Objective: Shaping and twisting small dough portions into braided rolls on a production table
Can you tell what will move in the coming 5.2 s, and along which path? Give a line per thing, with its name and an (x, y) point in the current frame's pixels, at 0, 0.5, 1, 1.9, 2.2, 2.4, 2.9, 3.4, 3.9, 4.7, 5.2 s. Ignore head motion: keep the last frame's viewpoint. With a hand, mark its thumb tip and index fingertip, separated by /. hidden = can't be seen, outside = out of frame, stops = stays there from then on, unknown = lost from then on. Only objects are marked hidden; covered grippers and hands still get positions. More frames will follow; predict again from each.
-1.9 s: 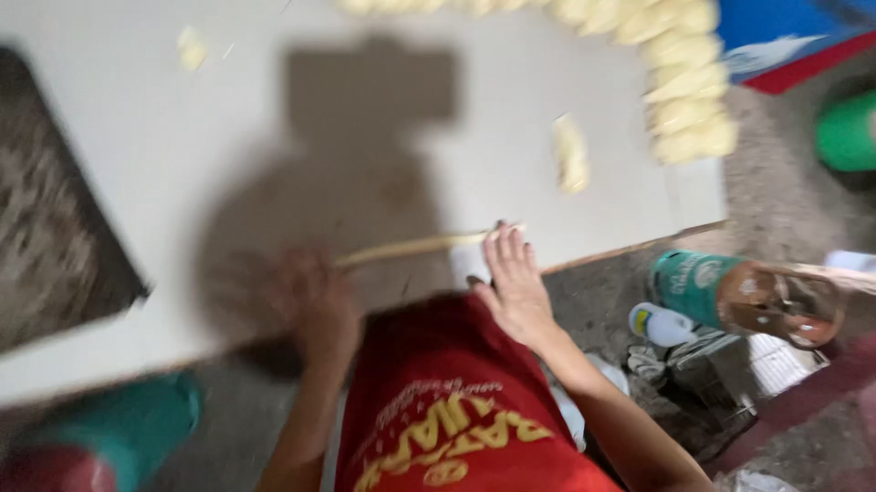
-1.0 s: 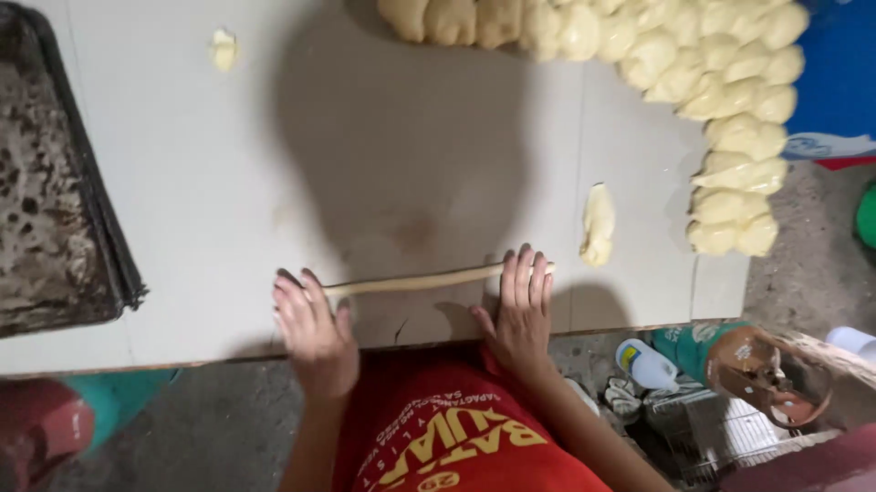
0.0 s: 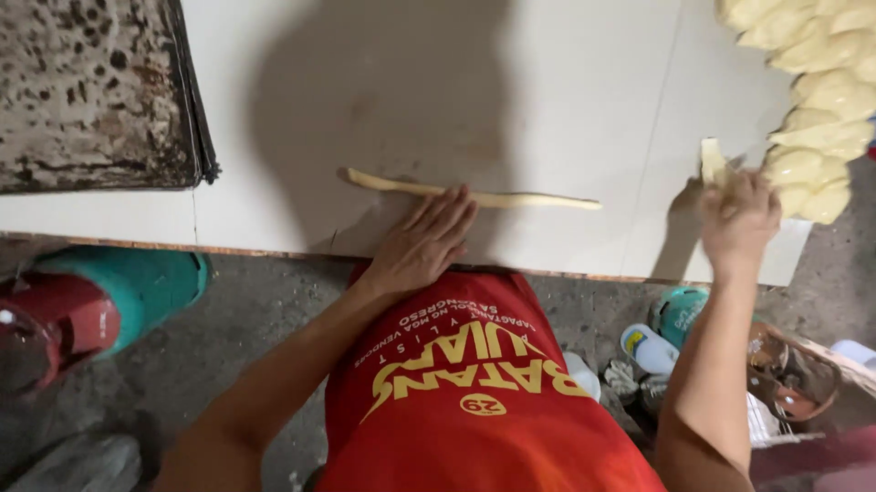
pale yellow dough piece: (468, 198) (469, 128) (470, 137) (474, 153) (465, 123) (459, 88) (458, 134) (485, 130) (483, 87) (435, 148) (460, 155)
left hand: (465, 248)/(474, 205) (462, 128)/(440, 84) unknown
right hand: (714, 188)/(733, 165) (466, 142)/(490, 87) unknown

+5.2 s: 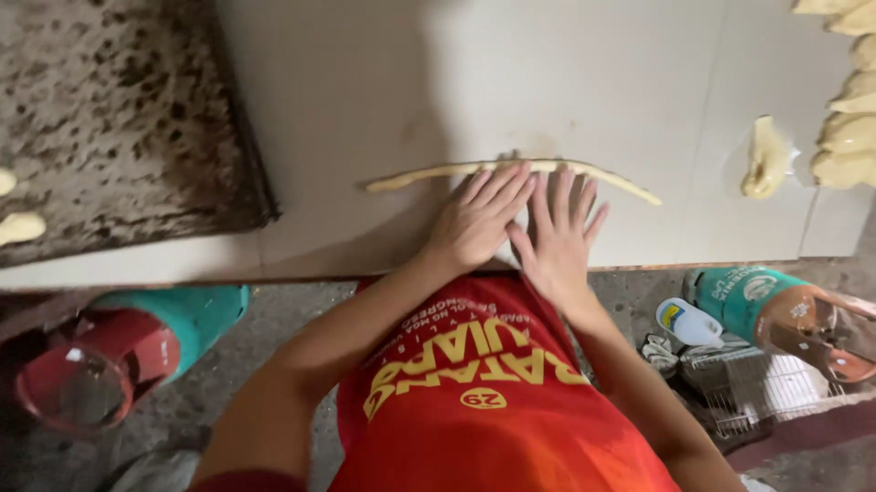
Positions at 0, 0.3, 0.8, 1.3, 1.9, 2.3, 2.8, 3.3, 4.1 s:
pale yellow dough piece: (515, 165) (533, 153) (551, 133) (543, 141) (578, 175) (642, 191) (536, 179) (517, 122) (535, 89)
left hand: (519, 211)/(526, 171) (530, 166)/(517, 117) (483, 131)/(453, 85) (427, 132)/(389, 94) (576, 183)/(572, 168) (615, 232)/(610, 203) (480, 172)/(461, 176) (464, 64)/(460, 64) (524, 132)/(507, 64)
right hand: (510, 219)/(541, 170) (529, 174)/(566, 123) (597, 134)/(654, 84) (654, 107)/(714, 67) (709, 196)/(718, 194) (792, 167)/(816, 151) (617, 152)/(621, 146) (511, 60)/(529, 6) (601, 97)/(613, 79)

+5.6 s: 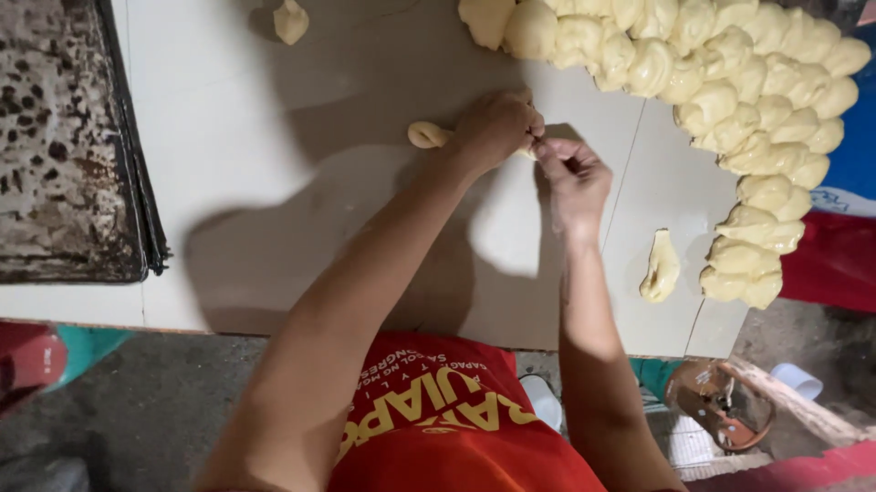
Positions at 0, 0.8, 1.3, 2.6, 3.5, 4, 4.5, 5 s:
pale yellow dough piece: (482, 141) (476, 134) (392, 111) outside outside outside outside hidden
pale yellow dough piece: (660, 268) (660, 268) (660, 268) (647, 245) (472, 231) (479, 254) (453, 288) (447, 300)
left hand: (531, 144)/(529, 146) (423, 148)/(425, 106) (281, 116)/(280, 101) (197, 191)/(204, 172) (467, 194)/(452, 147) (426, 231)/(408, 192) (423, 257)/(407, 214) (384, 301)/(384, 272)
right hand: (538, 146)/(544, 144) (558, 149)/(550, 144) (401, 115)/(411, 107) (629, 266)/(643, 267) (450, 238)/(469, 195) (550, 279)/(540, 260) (477, 277)/(530, 232) (478, 361)/(513, 328)

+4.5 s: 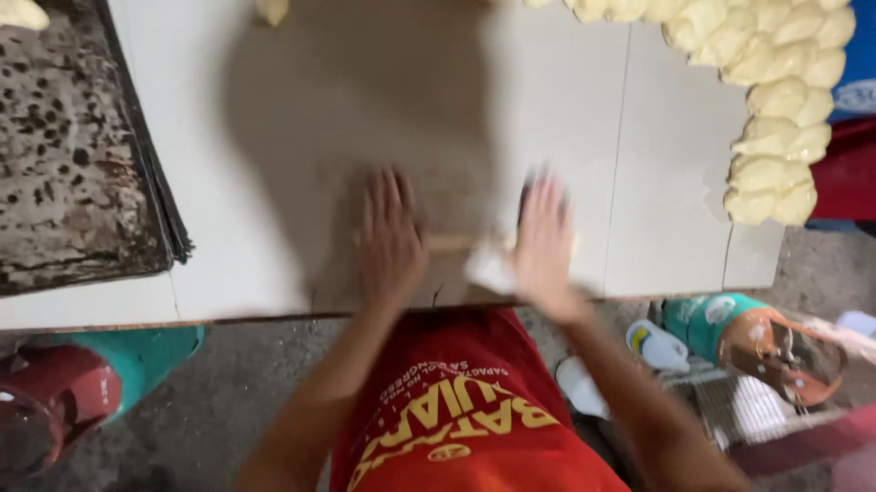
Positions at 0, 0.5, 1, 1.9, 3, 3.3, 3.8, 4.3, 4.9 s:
pale yellow dough piece: (463, 243) (458, 256) (481, 177) (457, 247) (469, 236) (476, 219) (476, 196) (483, 183) (503, 236)
left hand: (428, 214)/(405, 172) (395, 264)/(391, 233) (412, 146)/(376, 105) (439, 269)/(435, 231) (362, 239)/(346, 212) (468, 251)/(468, 208) (389, 192)/(351, 156) (339, 182)/(304, 145) (520, 248)/(515, 237)
right hand: (486, 231)/(532, 175) (501, 317)/(531, 278) (567, 127)/(634, 104) (520, 299)/(545, 249) (562, 264)/(590, 221) (476, 253)/(488, 200) (558, 165)/(603, 120) (614, 146)/(660, 107) (651, 243)/(664, 243)

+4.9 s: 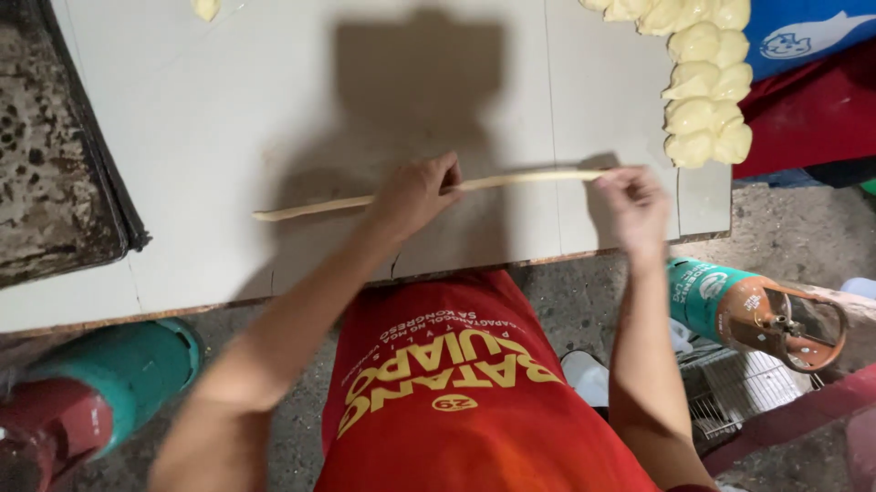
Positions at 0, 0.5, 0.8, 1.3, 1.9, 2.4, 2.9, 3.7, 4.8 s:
pale yellow dough piece: (445, 189) (454, 178) (420, 182) (390, 147) (395, 104) (409, 73) (429, 76) (433, 74) (138, 65)
left hand: (460, 195)/(452, 184) (418, 201)/(401, 187) (355, 188)/(337, 191) (339, 114)/(326, 104) (336, 16)/(329, 4) (376, 30)/(377, 10) (464, 47)/(456, 47) (408, 48)/(411, 11) (15, 80)/(13, 65)
right hand: (587, 179)/(597, 176) (545, 145)/(551, 137) (485, 153)/(491, 150) (364, 147)/(374, 89) (396, 99)/(430, 38) (415, 70)/(438, 7) (488, 55)/(491, 51) (473, 69)/(450, 51) (163, 56)/(162, 37)

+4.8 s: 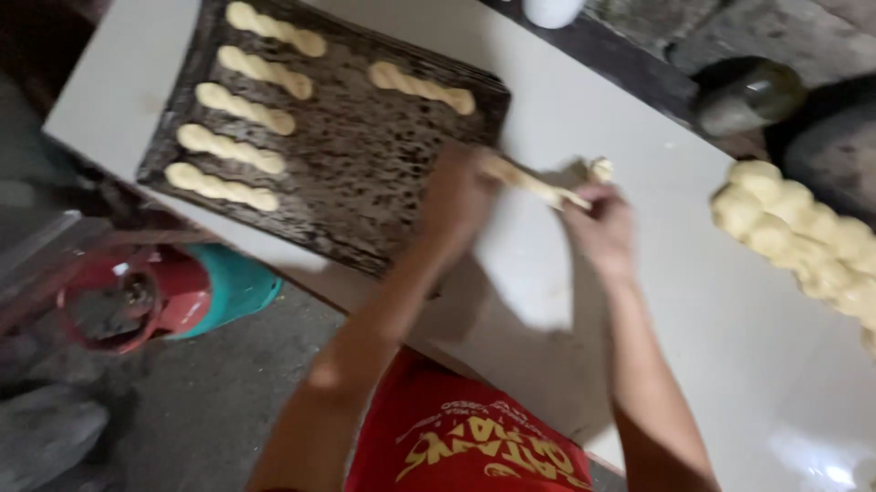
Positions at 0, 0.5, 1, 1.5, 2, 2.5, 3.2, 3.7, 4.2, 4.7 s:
pale yellow dough piece: (534, 186) (415, 120) stops
pale yellow dough piece: hidden hidden outside outside (662, 432) (709, 404) (716, 388) (724, 418) (651, 435) (625, 416)
left hand: (488, 174)/(496, 165) (399, 109)/(388, 73) (523, 262)/(533, 247) (688, 405)/(701, 394) (516, 417)/(526, 399) outside/(765, 462) (723, 373)/(736, 346) (762, 394)/(780, 360) (674, 406)/(688, 371) (614, 393)/(640, 370)
right hand: (571, 206)/(583, 198) (502, 166)/(538, 137) outside outside (658, 454)/(697, 442) (642, 389)/(730, 374) (713, 412)/(756, 374) outside/(779, 475) (673, 436)/(719, 405) (663, 481)/(708, 457)

